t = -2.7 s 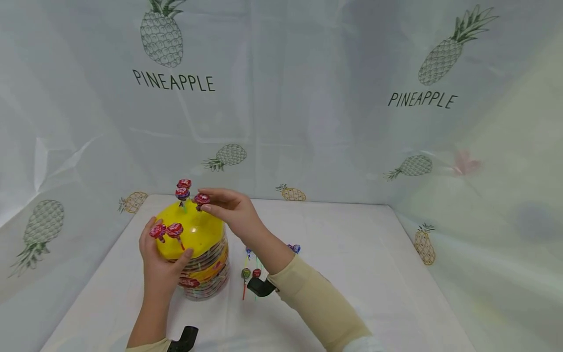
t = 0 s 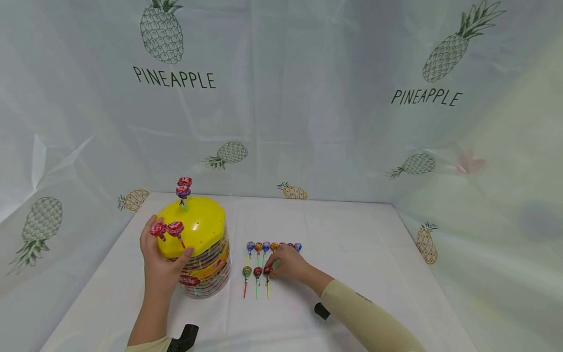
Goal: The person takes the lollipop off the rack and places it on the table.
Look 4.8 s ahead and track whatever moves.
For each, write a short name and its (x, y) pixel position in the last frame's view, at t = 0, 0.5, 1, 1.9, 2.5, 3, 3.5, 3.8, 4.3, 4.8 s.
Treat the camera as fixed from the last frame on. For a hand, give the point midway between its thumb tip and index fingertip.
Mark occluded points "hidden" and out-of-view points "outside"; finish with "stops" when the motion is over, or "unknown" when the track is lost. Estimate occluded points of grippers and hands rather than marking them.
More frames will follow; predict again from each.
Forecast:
right hand: (267, 278) (266, 277) (266, 277) (264, 249) (265, 250) (266, 250) (270, 249) (271, 250) (271, 249) (256, 223)

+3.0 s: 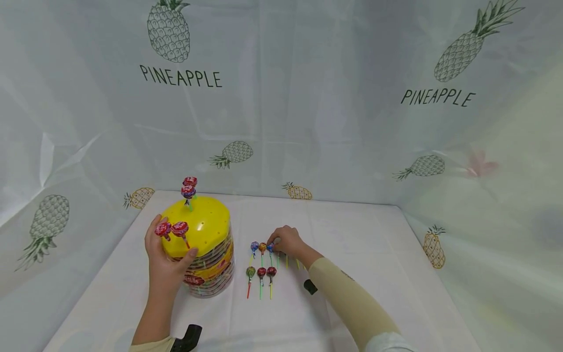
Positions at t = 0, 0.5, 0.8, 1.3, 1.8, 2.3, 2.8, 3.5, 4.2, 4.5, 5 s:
purple lollipop with green stick: (188, 194) (188, 194) (188, 194) (188, 194) (188, 194) (188, 194) (188, 194) (185, 195) (203, 187) (229, 193) (260, 212)
right hand: (270, 250) (274, 249) (276, 251) (276, 250) (261, 223) (223, 209) (194, 198) (177, 196) (199, 186) (226, 192) (259, 210)

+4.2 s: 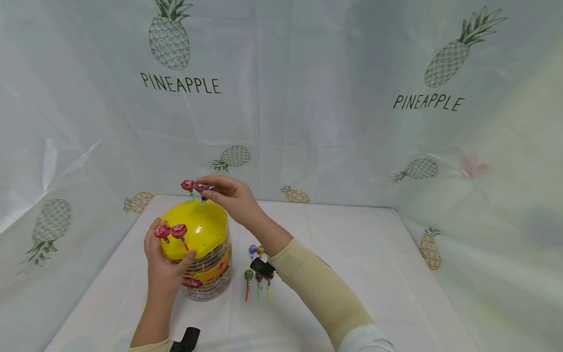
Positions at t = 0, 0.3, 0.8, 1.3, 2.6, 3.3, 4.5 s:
purple lollipop with green stick: (202, 190) (227, 195) (258, 213) (270, 236) (281, 272) (281, 276) (278, 280)
right hand: (198, 189) (224, 194) (256, 212) (268, 237) (280, 276) (279, 280) (280, 252)

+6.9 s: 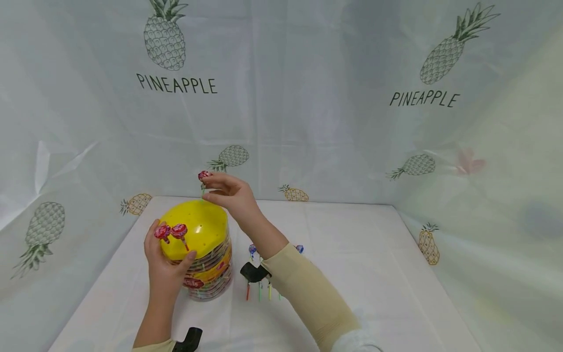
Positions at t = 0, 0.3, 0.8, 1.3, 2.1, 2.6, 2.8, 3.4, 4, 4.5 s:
red lollipop with green stick: (204, 179) (222, 190) (241, 216) (252, 233) (290, 252) (289, 268) (288, 270) stops
right hand: (201, 188) (221, 198) (238, 221) (251, 236) (290, 257) (291, 272) (290, 276) stops

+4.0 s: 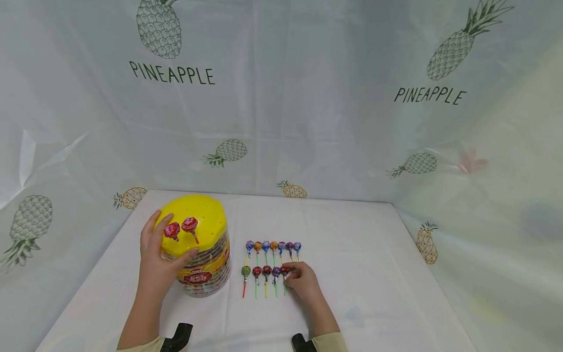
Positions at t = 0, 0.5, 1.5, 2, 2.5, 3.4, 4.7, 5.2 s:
red lollipop with red stick: (190, 226) (190, 226) (190, 226) (190, 226) (190, 226) (189, 228) (273, 235) (292, 255)
right hand: (285, 278) (285, 277) (286, 268) (267, 240) (216, 242) (190, 240) (273, 251) (295, 261)

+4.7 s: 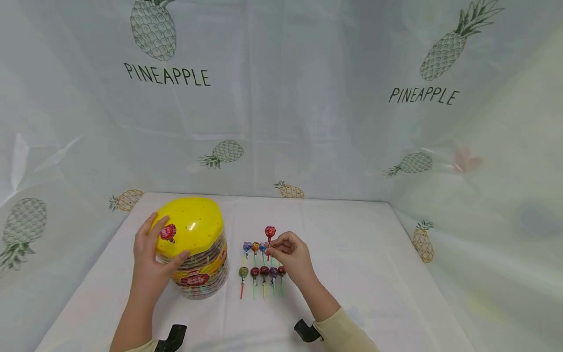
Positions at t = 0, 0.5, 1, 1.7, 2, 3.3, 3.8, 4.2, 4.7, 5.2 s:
red lollipop with red stick: (270, 235) (290, 255) (297, 266) (292, 274) (292, 274) (291, 276) (291, 276) hidden hidden hidden
right hand: (271, 251) (293, 261) (298, 273) (291, 280) (290, 280) (288, 254) (249, 234) (216, 231) (180, 234) (168, 236)

